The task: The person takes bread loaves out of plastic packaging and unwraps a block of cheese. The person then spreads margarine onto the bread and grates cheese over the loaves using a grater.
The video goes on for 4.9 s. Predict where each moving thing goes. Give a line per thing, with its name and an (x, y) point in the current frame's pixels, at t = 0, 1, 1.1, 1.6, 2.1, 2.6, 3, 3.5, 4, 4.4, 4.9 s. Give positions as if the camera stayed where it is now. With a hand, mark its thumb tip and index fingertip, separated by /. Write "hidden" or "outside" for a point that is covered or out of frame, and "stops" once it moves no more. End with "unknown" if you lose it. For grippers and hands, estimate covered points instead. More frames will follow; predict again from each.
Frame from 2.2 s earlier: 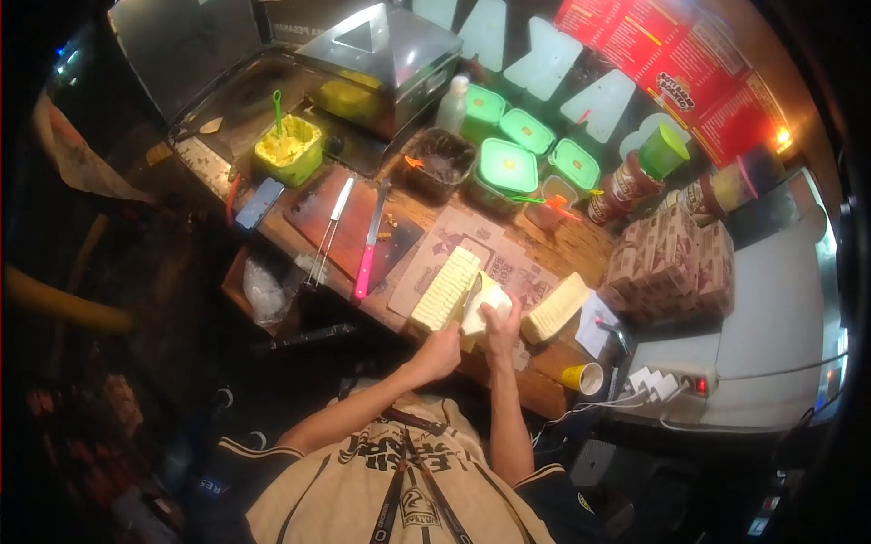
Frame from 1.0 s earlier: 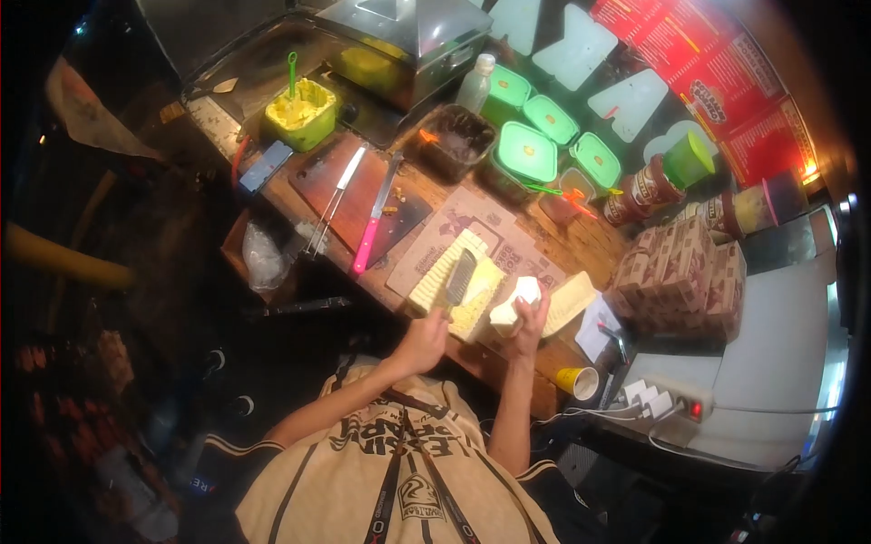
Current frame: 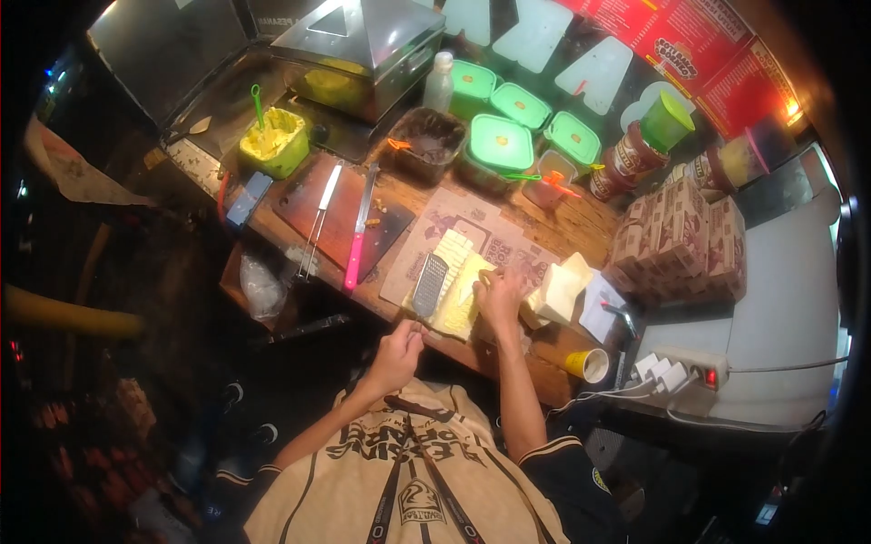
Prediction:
small metal hand grater: (429, 286) (449, 292) (460, 297) (476, 286) (477, 293) (463, 300) (465, 306) (465, 303) (459, 296) stops
pale cheese block: (561, 292) (558, 285) (557, 285) (534, 308) (497, 292) (481, 295) (483, 293) (484, 285) (479, 287) (488, 272) (509, 268)
left hand: (417, 335)/(422, 333) (435, 337)/(438, 336) (444, 339)/(447, 338) (459, 329)/(463, 326) (464, 329)/(463, 324) (461, 340)/(458, 338) (458, 347)/(455, 343) (455, 348)/(452, 346) (453, 343)/(450, 340) stops
right hand: (479, 285)/(483, 276) (544, 289)/(577, 273) (542, 291)/(578, 274) (572, 310)/(544, 283) (495, 294)/(509, 273) (478, 291)/(493, 277) (475, 295)/(490, 280) (477, 288)/(491, 275) (471, 280)/(487, 266) (479, 272)/(497, 264) (506, 266)/(506, 253)

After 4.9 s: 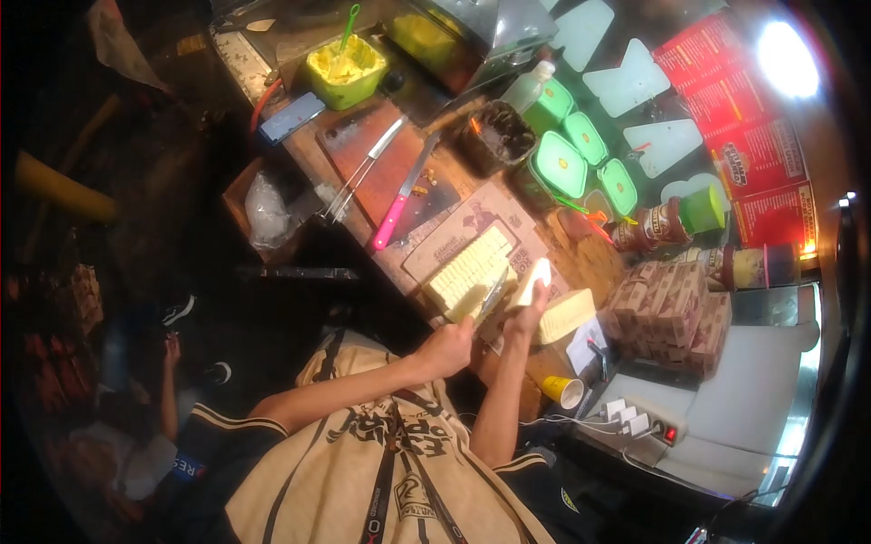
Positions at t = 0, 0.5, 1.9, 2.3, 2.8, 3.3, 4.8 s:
pale cheese block: (533, 283) (523, 298) (513, 300) (517, 296) (525, 288) (510, 301) (519, 291)
right hand: (538, 281)/(537, 268) (550, 298)/(537, 283) (524, 288)/(539, 286) (526, 287)/(539, 288) (527, 284)/(540, 285) (517, 292)/(533, 290) (518, 285)/(527, 281)

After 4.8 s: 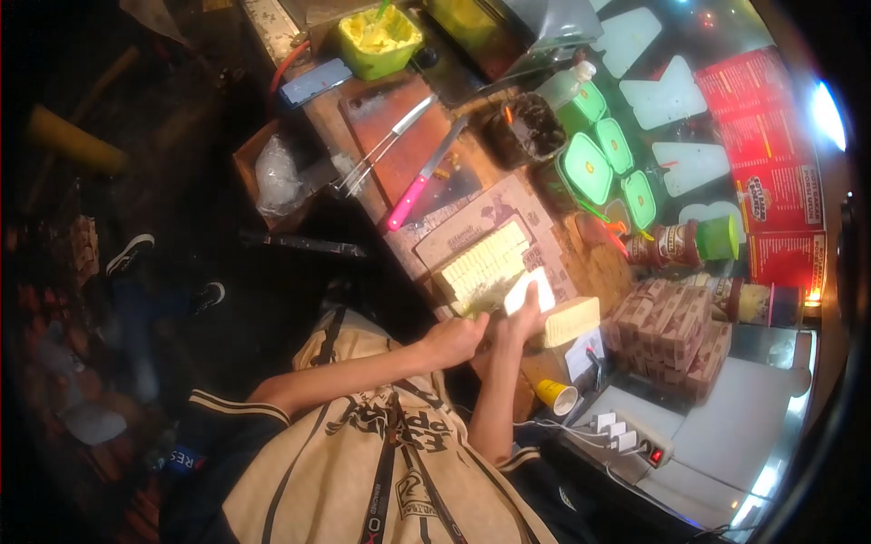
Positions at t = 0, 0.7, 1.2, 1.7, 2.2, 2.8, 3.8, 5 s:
pale cheese block: (529, 291) (536, 283) (525, 300) (543, 270) (586, 333) stops
left hand: (473, 335)/(474, 325) (477, 334)/(477, 323) (477, 334)/(479, 323) (472, 334)/(474, 324) (479, 329)/(475, 326) (488, 326)/(481, 324) (493, 334)/(492, 327) (456, 321)/(471, 313)
right hand: (530, 285)/(538, 282) (538, 279)/(543, 277) (531, 285)/(538, 281) (551, 265)/(558, 267) (601, 323)/(606, 322) (606, 328)/(619, 332) (540, 321)/(544, 308) (514, 328)/(513, 314)

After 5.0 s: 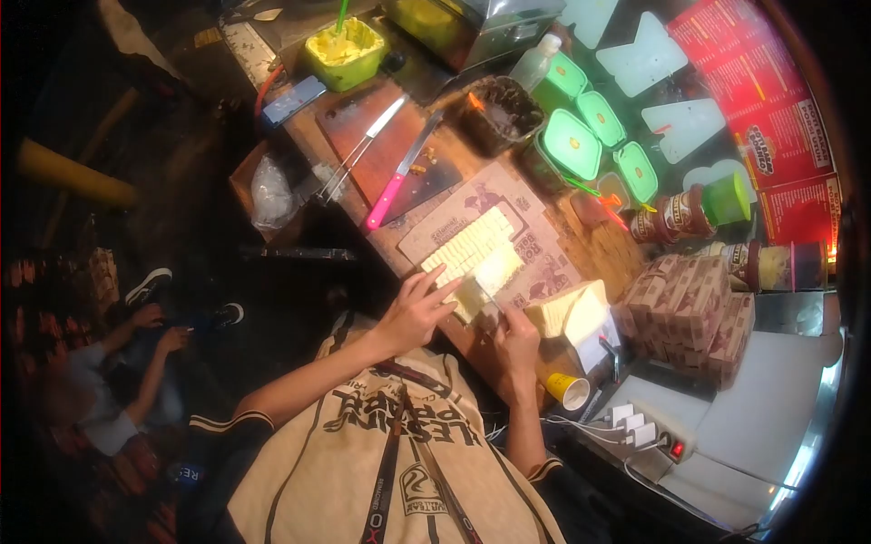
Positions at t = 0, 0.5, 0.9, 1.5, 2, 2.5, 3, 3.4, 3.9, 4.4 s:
small metal hand grater: (483, 298) (480, 307) (474, 311) (494, 284) (503, 274) (512, 271) (521, 261) (525, 263) (492, 289) (497, 288)
left hand: (436, 312)/(452, 303) (393, 297)/(402, 286) (373, 291)/(378, 278) (361, 285)/(363, 268) (356, 283)/(358, 264) (359, 279)/(361, 259) (364, 276)/(366, 258) (359, 279)/(359, 261) (360, 283)/(361, 264) (371, 282)/(372, 262)
right hand: (506, 318)/(503, 303) (498, 330)/(493, 315) (496, 330)/(491, 316) (511, 307)/(509, 292) (515, 301)/(515, 288) (523, 294)/(523, 281) (529, 287)/(529, 271) (533, 288)/(532, 273) (514, 312)/(511, 295) (511, 320)/(511, 301)

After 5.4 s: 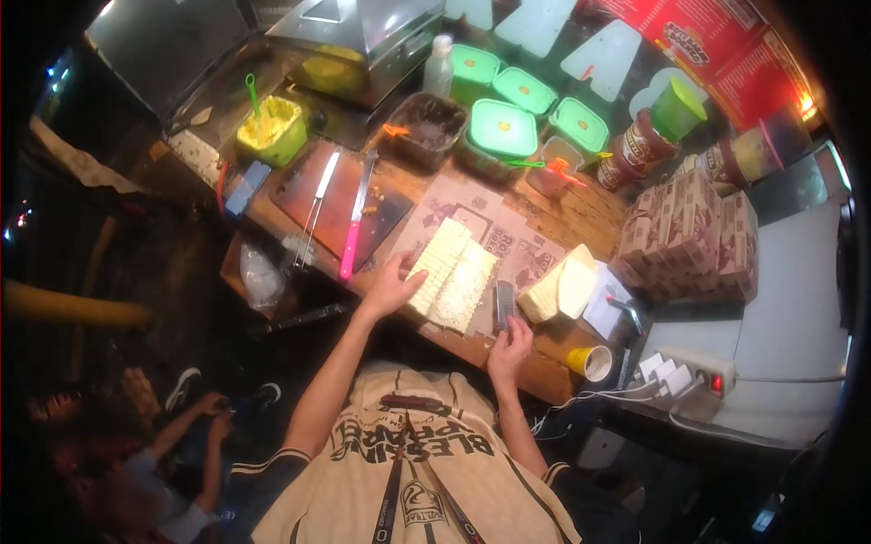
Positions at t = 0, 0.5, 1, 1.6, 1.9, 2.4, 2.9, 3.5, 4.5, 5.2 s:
small metal hand grater: (504, 303) (508, 306) (508, 306) (508, 306) (508, 306) (508, 306) (508, 306) (508, 306) (507, 306) (475, 278)
pale cheese block: (577, 287) (577, 287) (577, 287) (577, 287) (577, 287) (577, 287) (577, 287) (577, 287) (579, 277) (559, 278)
split ridged bread loaf: (452, 275) (460, 277) (468, 266) (461, 266) (453, 265) (435, 281) (436, 283) (415, 261) (403, 251) (403, 251)
left hand: (423, 275)/(411, 255) (453, 285)/(436, 260) (476, 297)/(455, 245) (457, 278)/(429, 242) (429, 268)/(441, 251) (411, 302)/(411, 286) (432, 268)/(438, 234) (404, 258)/(382, 237) (526, 350)/(502, 348) (463, 315)/(464, 314)
right hand: (503, 333)/(511, 318) (477, 310)/(488, 297) (480, 297)/(475, 285) (467, 279)/(479, 274) (465, 272)/(483, 262) (446, 273)/(443, 241) (473, 319)/(489, 305) (456, 274)/(473, 255) (560, 288)/(603, 276) (570, 277)/(554, 265)

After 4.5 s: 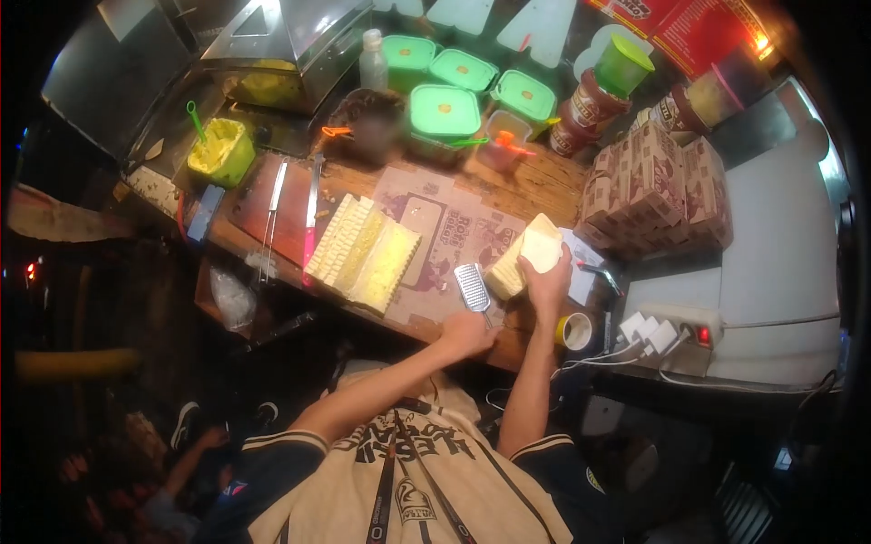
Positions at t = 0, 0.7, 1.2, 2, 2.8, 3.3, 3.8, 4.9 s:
small metal hand grater: (472, 287) (434, 265) (384, 254) (373, 266) (374, 274) (365, 268) (371, 269) (360, 258)
pale cheese block: (542, 248) (518, 252) (412, 264) (400, 258) (400, 257) (397, 270) (397, 257) (401, 286)
left hand: (498, 329)/(474, 330) (427, 303)/(428, 302) (387, 310)/(384, 302) (371, 317)/(370, 311) (373, 320)/(369, 315) (366, 313)/(363, 309) (366, 323)/(366, 315) (356, 324)/(357, 315)
right hand: (523, 261)/(566, 243) (529, 248)/(511, 238) (409, 256)/(432, 242) (393, 252)/(416, 236) (391, 252)/(410, 240) (388, 257)/(406, 240) (389, 249)/(404, 238) (388, 266)/(401, 252)

